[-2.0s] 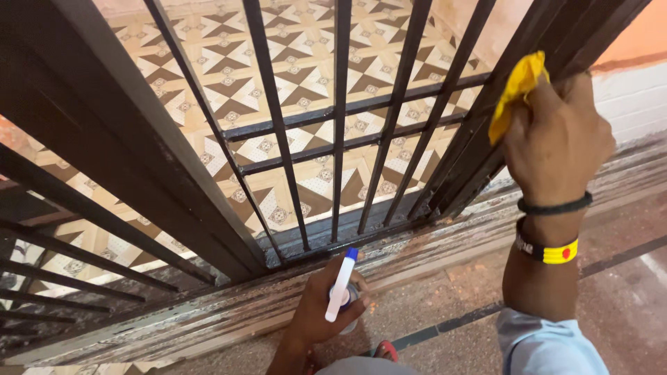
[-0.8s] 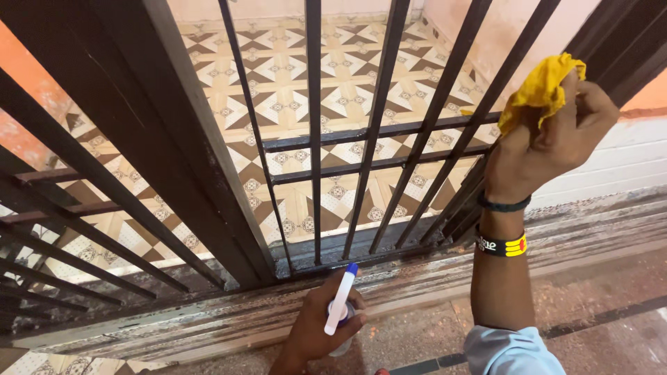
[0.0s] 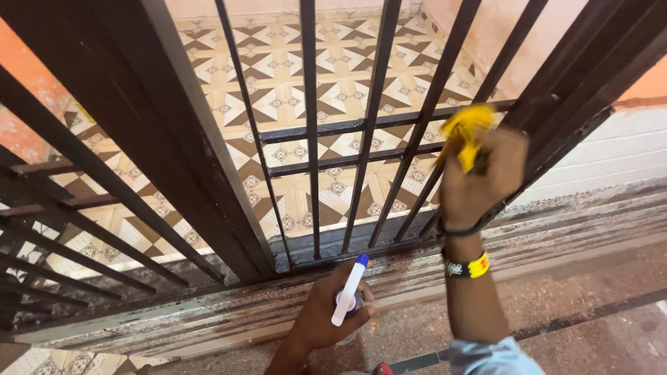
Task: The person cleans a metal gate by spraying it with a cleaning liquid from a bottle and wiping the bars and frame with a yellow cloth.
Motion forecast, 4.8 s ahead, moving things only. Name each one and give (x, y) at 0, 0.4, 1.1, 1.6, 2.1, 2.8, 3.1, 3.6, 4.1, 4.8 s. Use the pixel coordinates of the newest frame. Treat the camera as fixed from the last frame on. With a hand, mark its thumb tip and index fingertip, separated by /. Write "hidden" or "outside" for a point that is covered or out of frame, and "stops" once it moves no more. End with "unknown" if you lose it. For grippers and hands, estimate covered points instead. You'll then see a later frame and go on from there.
yellow cloth: (467, 131) (422, 111) (373, 113) (361, 169) (362, 198) (330, 176) (319, 200) (282, 188) (287, 172) (302, 169)
spray bottle with white and blue nozzle: (349, 299) (352, 299) (348, 304) (333, 309) (328, 306) (327, 311) (322, 311) (305, 318) (300, 314) (302, 313)
left hand: (375, 313)/(370, 280) (375, 314)/(370, 266) (370, 317)/(367, 268) (357, 318)/(351, 270) (352, 317)/(347, 282) (349, 318)/(343, 279) (345, 319)/(338, 270) (329, 322)/(322, 279) (326, 318)/(316, 272) (327, 317)/(318, 273)
right hand: (460, 131)/(474, 128) (422, 112)/(437, 104) (365, 111)/(378, 96) (365, 170)/(368, 150) (360, 195)/(366, 182) (343, 190)/(329, 160) (333, 208)/(321, 183) (299, 207)/(280, 172) (300, 178)/(282, 148) (313, 174)/(303, 146)

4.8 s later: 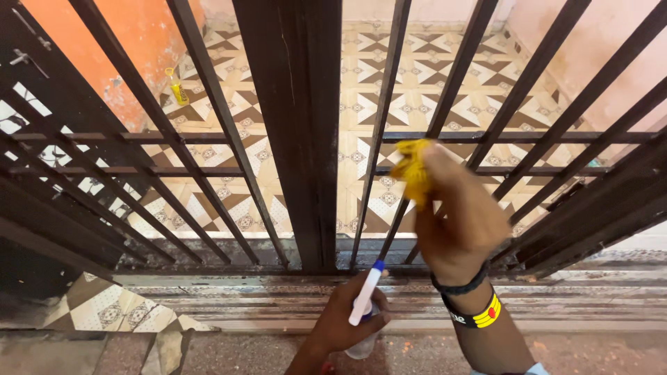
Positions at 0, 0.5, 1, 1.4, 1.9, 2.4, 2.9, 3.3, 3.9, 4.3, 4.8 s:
yellow cloth: (414, 169) (431, 148) (418, 165) (435, 182) (465, 187) (466, 195) (478, 202) (492, 201) (517, 189) (513, 193) (561, 186)
spray bottle with white and blue nozzle: (364, 309) (363, 309) (367, 312) (366, 313) (367, 316) (372, 318) (372, 317) (374, 315) (375, 318) (375, 318) (424, 269)
left hand: (388, 320)/(385, 274) (388, 319)/(384, 275) (392, 323)/(388, 277) (389, 326)/(388, 280) (389, 327)/(387, 279) (395, 329)/(394, 283) (397, 329)/(395, 282) (396, 328)/(395, 281) (399, 328)/(398, 283) (400, 327)/(398, 283) (448, 277)/(446, 253)
right hand: (421, 176)/(424, 146) (433, 160)/(431, 138) (423, 174)/(430, 154) (434, 199)/(439, 175) (466, 200)/(479, 180) (468, 202)/(485, 177) (480, 210)/(498, 189) (488, 212)/(496, 193) (515, 207)/(534, 181) (520, 206)/(540, 184) (558, 198)/(585, 181)

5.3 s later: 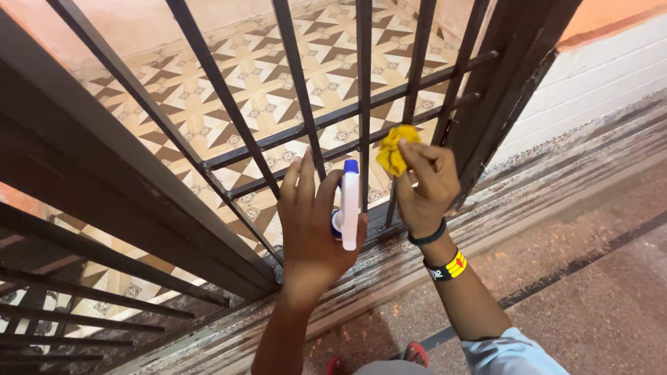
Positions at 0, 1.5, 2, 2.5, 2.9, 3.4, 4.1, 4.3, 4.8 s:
yellow cloth: (396, 149) (438, 134) (462, 101) (451, 128) (460, 116) (450, 124) (470, 114) (468, 111) (472, 108)
spray bottle with white and blue nozzle: (346, 217) (359, 215) stops
left hand: (362, 216)/(334, 171) (362, 222)/(347, 175) stops
right hand: (410, 161)/(409, 137) (449, 143)/(455, 118) (467, 107)/(479, 87) (467, 126)/(469, 112) (472, 124)/(474, 105) (444, 132)/(462, 110) (475, 125)/(481, 100) (474, 123)/(480, 98) (484, 123)/(481, 95)

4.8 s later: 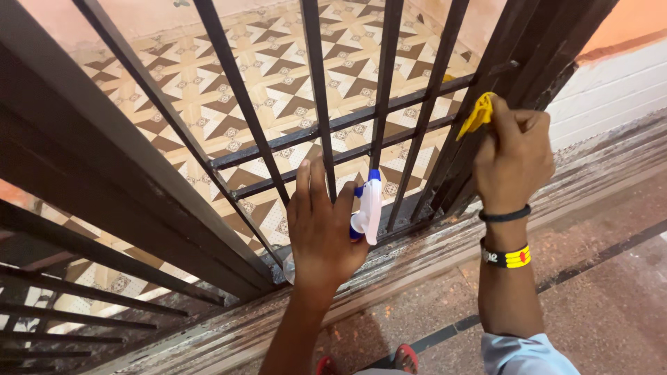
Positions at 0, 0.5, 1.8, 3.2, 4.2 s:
yellow cloth: (478, 114) (473, 115) (443, 167) (432, 169) (431, 171)
right hand: (489, 129)/(488, 101) (484, 132)/(484, 101) (431, 174)/(442, 166) (453, 165)/(434, 161) (477, 161)/(431, 155)

